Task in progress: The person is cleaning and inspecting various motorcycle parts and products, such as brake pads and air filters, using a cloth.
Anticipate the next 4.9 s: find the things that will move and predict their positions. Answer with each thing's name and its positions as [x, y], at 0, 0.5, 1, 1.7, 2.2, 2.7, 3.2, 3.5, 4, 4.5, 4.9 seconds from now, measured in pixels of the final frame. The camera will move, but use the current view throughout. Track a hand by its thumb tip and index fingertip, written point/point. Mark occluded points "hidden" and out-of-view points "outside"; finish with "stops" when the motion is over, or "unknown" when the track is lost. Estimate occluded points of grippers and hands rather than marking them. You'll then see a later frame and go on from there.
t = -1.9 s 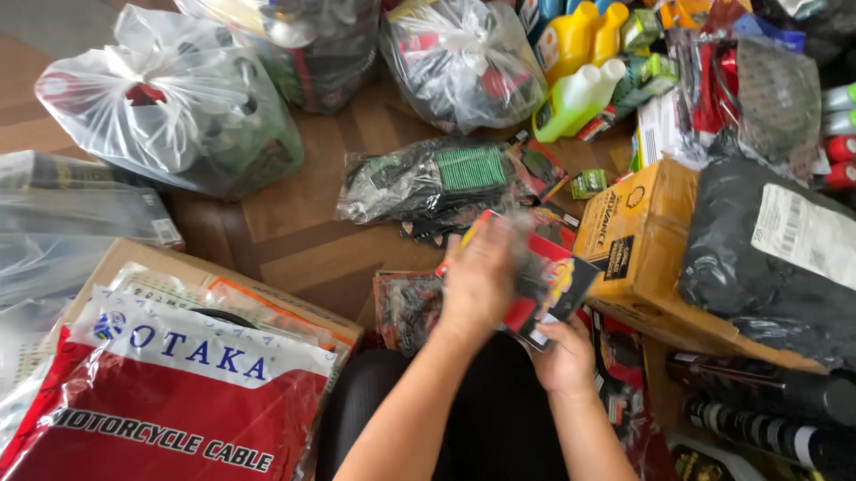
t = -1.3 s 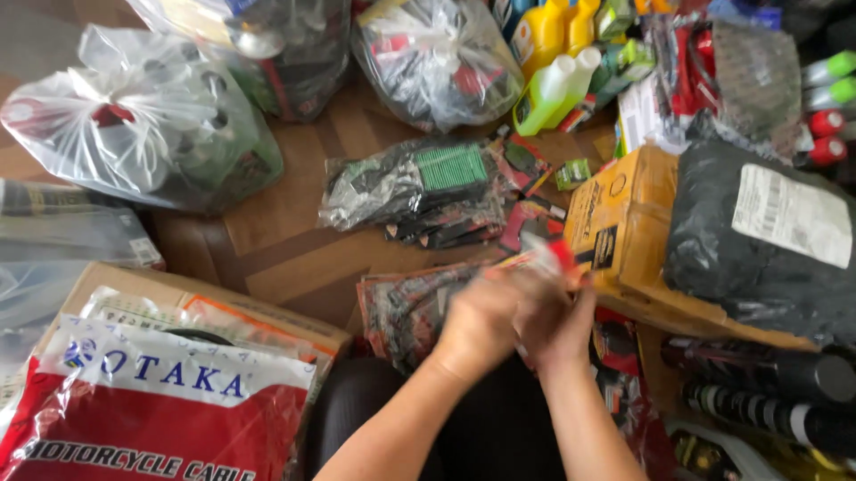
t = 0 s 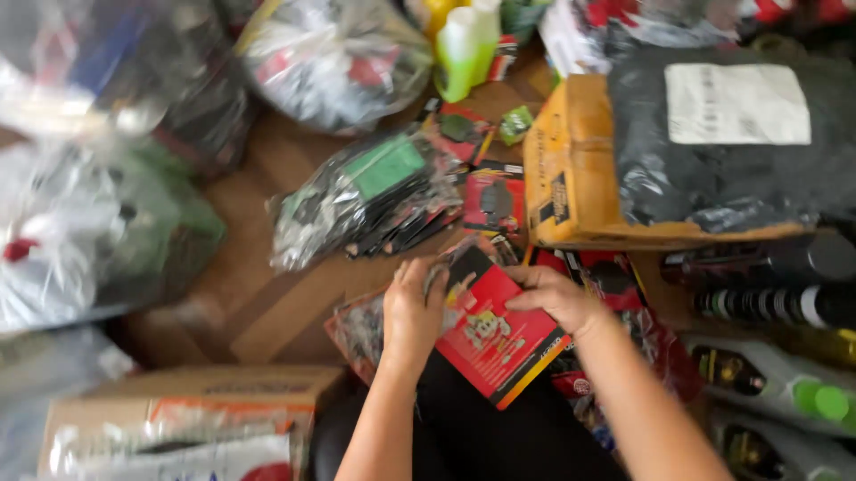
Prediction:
white cleaning cloth: [435, 278] [458, 289] [439, 283] [443, 285] [495, 250] [422, 254] [359, 233] [418, 283] [464, 238] [489, 296] [427, 274]
red brake pad pack: [492, 327] [545, 318] [579, 305] stops
red brake pad pack: [494, 199] [494, 199] [494, 201] [494, 200] [449, 246] [414, 274] [401, 285] [423, 242] [411, 274] [453, 253] [478, 266]
left hand: [441, 274]/[438, 259] [459, 278]/[457, 265] [436, 270]/[434, 258] [440, 273]/[438, 259] [502, 299]/[499, 258] [445, 286]/[434, 269] [366, 243]/[358, 224] [407, 234]/[418, 229] [492, 299]/[475, 254] [478, 282]/[463, 233] [405, 260]/[395, 226]
right hand: [514, 304]/[486, 285] [531, 283]/[532, 258] [493, 223]/[512, 225] [485, 223]/[489, 229] [514, 276]/[501, 266] [490, 283]/[476, 262] [468, 288]/[453, 261] [502, 247]/[496, 227] [500, 244]/[426, 228] [522, 214]/[466, 188] [537, 239]/[510, 211]

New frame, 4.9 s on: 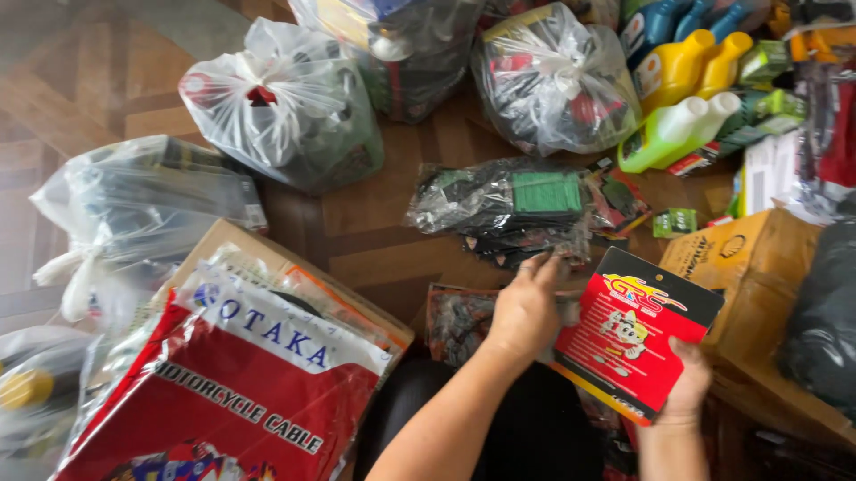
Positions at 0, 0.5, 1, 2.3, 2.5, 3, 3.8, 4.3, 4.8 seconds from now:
white cleaning cloth: [564, 314] [540, 287] [511, 285] [500, 269] [501, 263] [626, 269] [540, 235] [526, 314] [520, 316]
red brake pad pack: [631, 334] [615, 373] [647, 367] stops
bagged green and black air filter: [508, 198] [508, 198] [508, 198] [521, 223] [548, 219] [611, 314] [590, 370] [597, 309] [592, 310]
left hand: [550, 290]/[558, 257] [529, 272]/[529, 254] [495, 262]/[497, 243] [480, 250]/[483, 234] [477, 249]/[483, 234] [607, 328]/[620, 290] [536, 265]/[545, 241] [577, 323]/[587, 314] [543, 257]/[586, 267]
right hand: [689, 341]/[660, 300] [598, 322]/[611, 299] [530, 240]/[521, 196] [500, 242]/[480, 251] [531, 242]/[514, 253] [640, 374]/[641, 334] [644, 436]/[635, 393] [629, 365]/[629, 342] [612, 357]/[608, 337]

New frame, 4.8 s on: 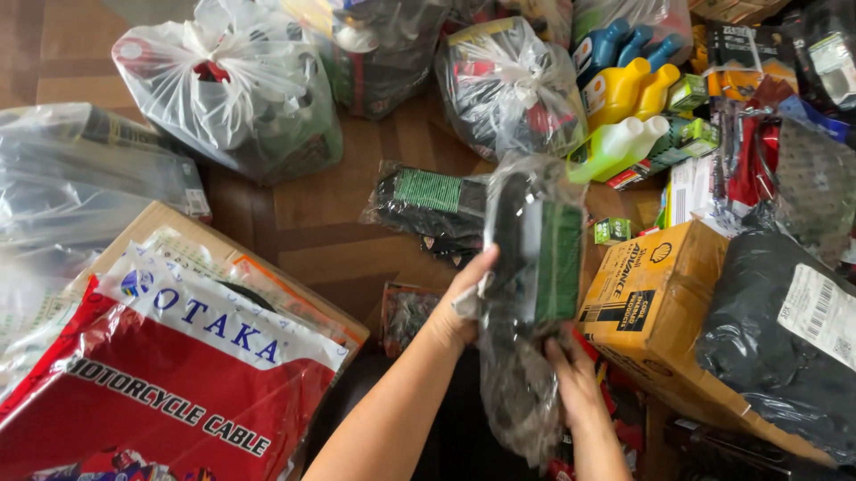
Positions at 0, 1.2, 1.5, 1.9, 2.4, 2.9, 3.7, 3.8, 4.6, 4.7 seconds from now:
white cleaning cloth: [467, 302] [461, 248] [448, 234] [564, 273] [440, 238] [448, 247] [459, 251] [461, 252] [470, 260] [456, 251]
bagged green and black air filter: [532, 294] [549, 314] [546, 324] [531, 307] [439, 292] [415, 277] stops
bagged green and black air filter: [435, 200] [435, 200] [435, 200] [435, 200] [435, 200] [435, 200] [469, 199] stops
left hand: [489, 244]/[528, 255] [500, 247]/[501, 229] [480, 239]/[441, 202] [552, 323]/[573, 289] [446, 246]/[442, 222] [454, 249]/[448, 229] [461, 252]/[457, 234] [464, 255]/[458, 234] [472, 270]/[480, 252] [466, 270]/[468, 248]
right hand: [549, 343]/[546, 326] [582, 371]/[589, 340] [576, 368]/[581, 329] [561, 344]/[570, 304] [430, 324]/[431, 314] [523, 250]/[525, 252] [523, 242]/[527, 245] [523, 238]/[539, 238] [522, 259]/[523, 250] [527, 252]/[527, 252]

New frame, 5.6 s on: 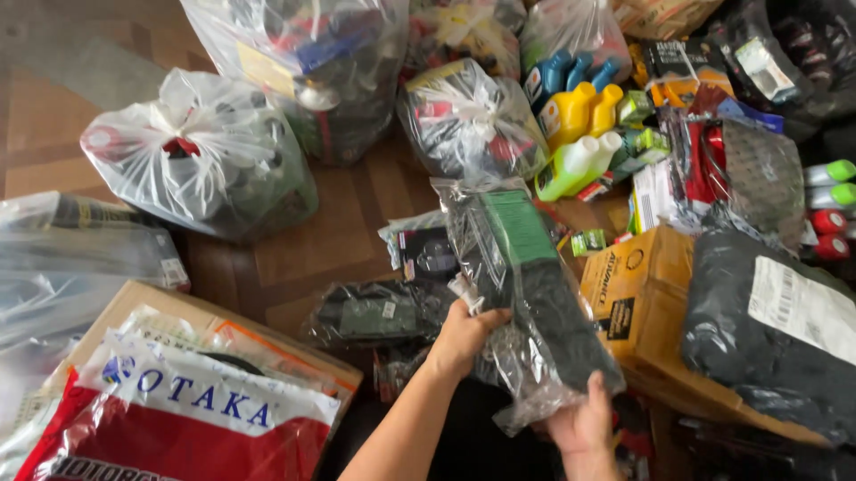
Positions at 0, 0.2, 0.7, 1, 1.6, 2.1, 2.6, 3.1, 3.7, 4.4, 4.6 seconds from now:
white cleaning cloth: [464, 291] [476, 302] [546, 286] [561, 292] [556, 282] [463, 263] [392, 271] [420, 273] [443, 274] [439, 337] [437, 338]
bagged green and black air filter: [528, 294] [520, 313] [561, 314] [527, 310] [516, 313] [535, 348] [521, 373] [519, 286] [422, 316] [432, 289] [432, 289]
black brake pad pack: [428, 254] [428, 254] [428, 254] [428, 254] [428, 254] [428, 254] [428, 254] [428, 254] [428, 254] [464, 227] [455, 230]
left hand: [502, 319]/[503, 301] [482, 317]/[466, 307] [533, 351]/[545, 315] [541, 345]/[554, 311] [546, 368]/[559, 310] [459, 297]/[472, 262] [404, 256]/[450, 240] [524, 319]/[550, 318] [439, 292]/[429, 275] [459, 365]/[451, 359] [458, 366]/[450, 361]
right hand: [593, 380]/[555, 364] [584, 385]/[566, 371] [609, 424]/[586, 397] [583, 422]/[570, 408] [574, 430]/[569, 394] [597, 449]/[581, 422] unknown

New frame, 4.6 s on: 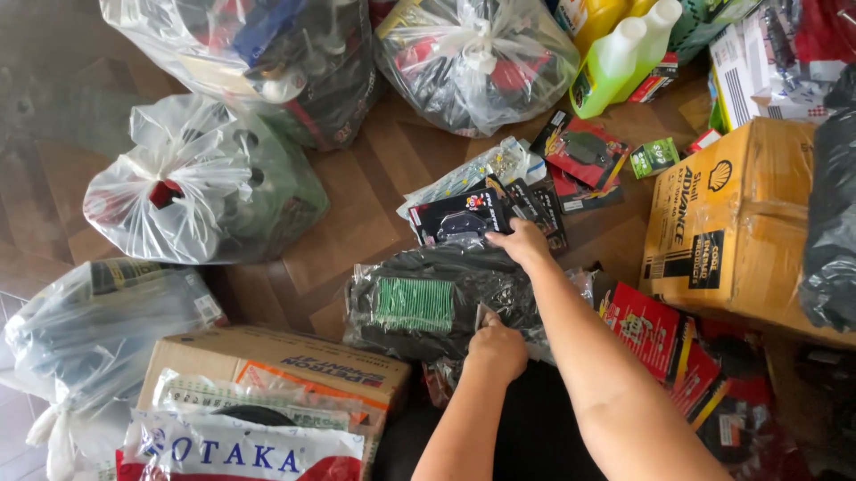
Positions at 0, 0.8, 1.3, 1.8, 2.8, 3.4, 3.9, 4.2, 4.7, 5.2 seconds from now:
white cleaning cloth: [484, 317] [449, 263] [470, 229] [496, 260] [466, 286] [661, 306] [496, 262] [495, 268] [475, 289] [481, 204]
black brake pad pack: [459, 220] [463, 230] [588, 275] [580, 333] [575, 363] [689, 406] [583, 344] [571, 334] [544, 347] [517, 366]
left hand: [512, 346]/[504, 338] [460, 269]/[445, 247] [466, 262]/[457, 245] [491, 285]/[493, 265] [499, 294]/[495, 284] [659, 382]/[667, 323] [506, 281]/[486, 248] [488, 286]/[479, 248] [462, 305]/[462, 280] [497, 231]/[500, 216]
right hand: [488, 237]/[508, 233] [518, 292]/[509, 276] [605, 309]/[621, 322] [600, 359]/[596, 336] [599, 365]/[584, 317] [732, 330]/[620, 293] [580, 307]/[557, 297] [548, 292]/[558, 267] [546, 305]/[549, 280] [547, 251]/[552, 235]

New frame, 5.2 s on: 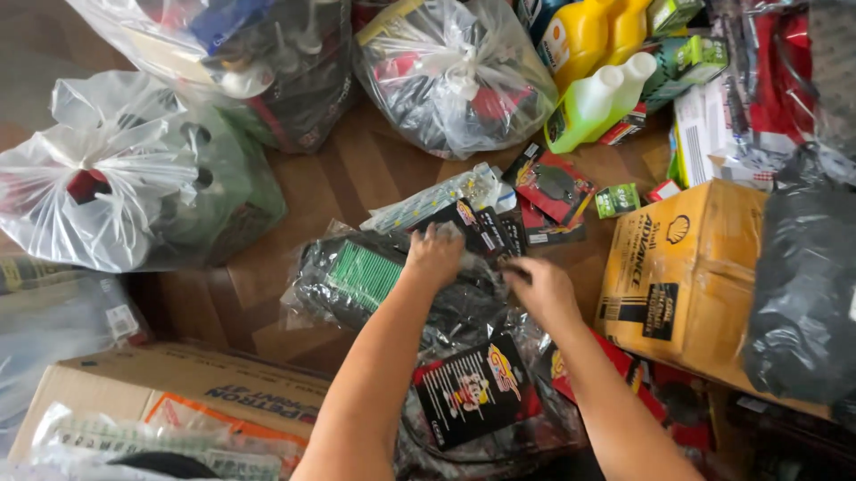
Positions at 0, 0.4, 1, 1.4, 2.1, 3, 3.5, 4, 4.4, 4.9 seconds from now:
white cleaning cloth: [439, 230] [448, 301] [514, 250] [494, 222] [574, 280] [389, 266] [386, 284] [434, 211] [452, 206] [422, 195]
black brake pad pack: [461, 224] [428, 255] [456, 259] [466, 254] [552, 275] [438, 312] [436, 324] [387, 344] stops
black brake pad pack: [492, 231] [492, 231] [492, 231] [492, 231] [492, 231] [455, 257] [466, 237] [467, 275] [469, 279] [470, 271]
left hand: [453, 258]/[457, 243] [434, 303]/[439, 289] [517, 298]/[520, 269] [487, 269]/[504, 238] [554, 326]/[574, 277] [402, 272]/[384, 262] [398, 295]/[378, 284] [465, 259]/[439, 225] [477, 269]/[472, 233] [443, 261]/[445, 220]
right hand: [501, 282]/[507, 265] [451, 259]/[471, 234] [504, 276]/[488, 262] [496, 295]/[496, 268] [579, 261]/[571, 249] [479, 265]/[487, 260] [479, 242]/[492, 253] [519, 260]/[486, 255] [539, 265]/[493, 256] [547, 264]/[504, 251]

